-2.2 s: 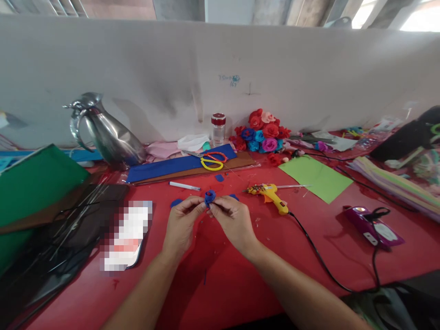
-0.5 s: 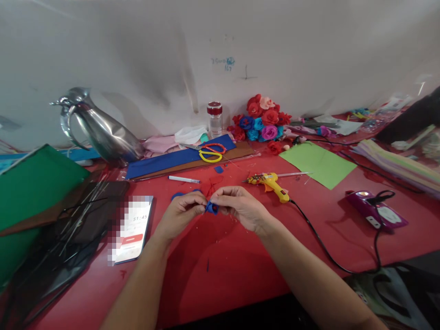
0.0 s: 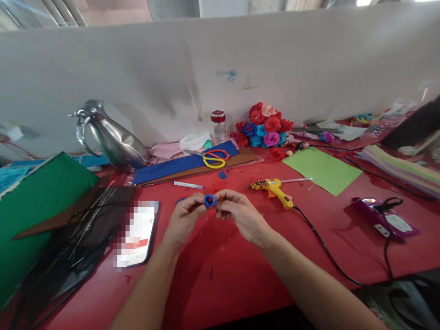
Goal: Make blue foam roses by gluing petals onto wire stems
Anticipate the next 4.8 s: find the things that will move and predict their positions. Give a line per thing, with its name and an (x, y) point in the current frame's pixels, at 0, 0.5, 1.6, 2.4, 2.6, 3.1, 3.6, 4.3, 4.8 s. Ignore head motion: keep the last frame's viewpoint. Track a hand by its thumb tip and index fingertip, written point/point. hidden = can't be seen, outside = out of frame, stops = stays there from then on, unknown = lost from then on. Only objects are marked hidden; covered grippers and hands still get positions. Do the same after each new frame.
blue foam rose on wire stem: (210, 201) (207, 193) (198, 208) (201, 205) (202, 203) (205, 197) (206, 199) (215, 205) (216, 208)
left hand: (210, 205)/(210, 204) (209, 202)/(204, 199) (197, 202)/(197, 194) (196, 201)/(195, 209) (197, 199)/(199, 204) (208, 205)/(206, 200) (208, 201)/(209, 201) (216, 207)/(214, 208) (214, 208)/(213, 212)
right hand: (217, 205)/(214, 202) (206, 207)/(207, 209) (211, 210)/(203, 219) (213, 208)/(207, 216) (211, 208)/(206, 214) (210, 205)/(207, 210) (215, 202)/(212, 205) (217, 197)/(219, 204) (217, 202)/(220, 206)

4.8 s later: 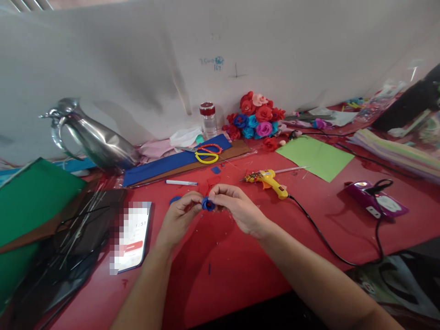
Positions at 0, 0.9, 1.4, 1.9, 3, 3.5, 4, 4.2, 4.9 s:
blue foam rose on wire stem: (208, 204) (204, 199) (201, 192) (184, 180) (189, 183) (194, 185) stops
yellow hot glue gun: (267, 179) (267, 179) (267, 179) (266, 179) (231, 179) (225, 188) (225, 189) (226, 189) (229, 186)
left hand: (206, 204)/(206, 209) (203, 201)/(205, 203) (203, 197)/(204, 200) (187, 190)/(188, 192) (191, 192)/(192, 195) (195, 193)/(195, 198) (196, 193)/(195, 198) (196, 193)/(196, 197) (194, 196)/(192, 200)
right hand: (209, 198)/(212, 203) (213, 188)/(215, 198) (210, 193)/(214, 199) (265, 178)/(274, 177) (219, 191)/(222, 193) (217, 200)/(215, 195) (218, 199)/(217, 196) (218, 198)/(217, 195) (221, 196)/(220, 194)

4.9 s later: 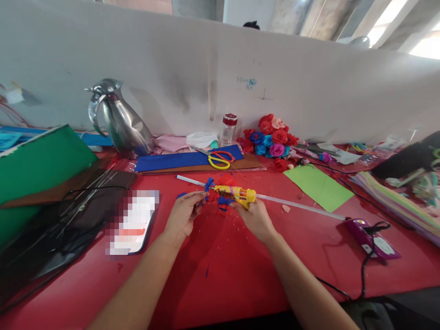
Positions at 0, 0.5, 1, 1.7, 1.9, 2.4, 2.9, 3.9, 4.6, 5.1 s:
blue foam rose on wire stem: (209, 184) (209, 184) (211, 185) (176, 170) (172, 169) (175, 169) (187, 174) (204, 179) (213, 186) (214, 186)
yellow hot glue gun: (241, 194) (239, 195) (242, 194) (275, 192) (279, 193) stops
blue foam petal: hidden hidden hidden (200, 200) (200, 200) (200, 200) (202, 197) (213, 192) stops
left hand: (208, 195)/(204, 199) (208, 196)/(205, 197) (209, 195)/(205, 199) (179, 180)/(177, 179) (175, 177)/(173, 177) (180, 179)/(176, 178) (191, 184)/(188, 184) (209, 191)/(206, 189) (214, 198)/(215, 199) (214, 198)/(215, 203)
right hand: (231, 202)/(229, 199) (230, 203)/(227, 200) (232, 201)/(230, 199) (269, 186)/(266, 189) (218, 199)/(215, 200) (204, 196)/(200, 196) (206, 195)/(204, 193) (215, 193)/(218, 191) (214, 193)/(219, 193) (215, 191)/(222, 190)

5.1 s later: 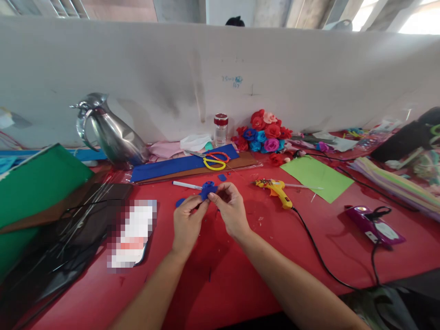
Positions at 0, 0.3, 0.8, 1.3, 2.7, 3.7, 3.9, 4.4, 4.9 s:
blue foam rose on wire stem: (208, 189) (206, 188) (205, 187) (203, 188) (211, 189) (207, 190) (208, 191) (213, 199) (209, 189)
blue foam petal: (206, 192) (205, 192) (204, 191) (204, 190) (214, 191) (210, 193) (211, 193) (217, 201) (212, 190)
left hand: (210, 201)/(212, 206) (207, 200)/(208, 202) (205, 200)/(207, 198) (203, 199)/(203, 196) (210, 200)/(207, 193) (209, 199)/(203, 196) (209, 200)/(204, 196) (213, 205)/(210, 199) (210, 198)/(206, 194)
right hand: (210, 195)/(218, 192) (210, 194)/(216, 195) (208, 197)/(207, 192) (206, 201)/(206, 195) (210, 198)/(211, 198) (210, 196)/(211, 199) (211, 197)/(212, 201) (221, 189)/(218, 197) (215, 197)/(215, 197)

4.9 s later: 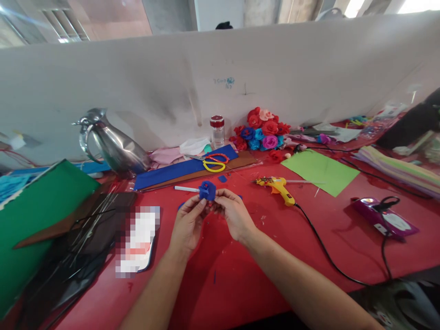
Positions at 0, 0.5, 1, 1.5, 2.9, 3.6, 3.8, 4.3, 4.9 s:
blue foam rose on wire stem: (207, 192) (208, 191) (210, 193) (216, 200) (217, 210) stops
yellow hot glue gun: (278, 186) (278, 186) (276, 185) (278, 183) (238, 214) (242, 215) (246, 206) (238, 212) (236, 214)
left hand: (209, 201)/(205, 197) (209, 201)/(207, 198) (210, 202)/(206, 202) (212, 207)/(210, 207) (210, 214)/(214, 215) stops
right hand: (214, 199)/(214, 200) (212, 203)/(212, 203) (280, 184)/(281, 180) (283, 189)/(284, 192) (234, 222)/(233, 219) (237, 224)/(240, 224) (240, 214)/(250, 224) (231, 221)/(237, 225) (232, 222)/(244, 230)

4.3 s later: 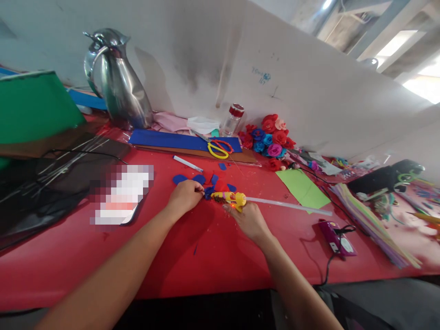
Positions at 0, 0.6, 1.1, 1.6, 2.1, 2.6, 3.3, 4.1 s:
blue foam rose on wire stem: (208, 192) (208, 193) (209, 165) (218, 170) (221, 174) (224, 175) stops
yellow hot glue gun: (232, 199) (230, 200) (261, 186) stops
left hand: (201, 193)/(205, 196) (202, 193)/(204, 197) (205, 173)/(201, 175) (215, 180)/(211, 180) (217, 181)/(214, 180) (214, 184)/(216, 182) (221, 185)/(216, 184) (221, 185)/(215, 185)
right hand: (223, 205)/(226, 211) (224, 206)/(233, 217) (261, 188)/(267, 198) (214, 179)/(210, 179) (218, 182)/(214, 180) (219, 180)/(221, 179) (223, 182)/(223, 179) (235, 178)/(234, 184)

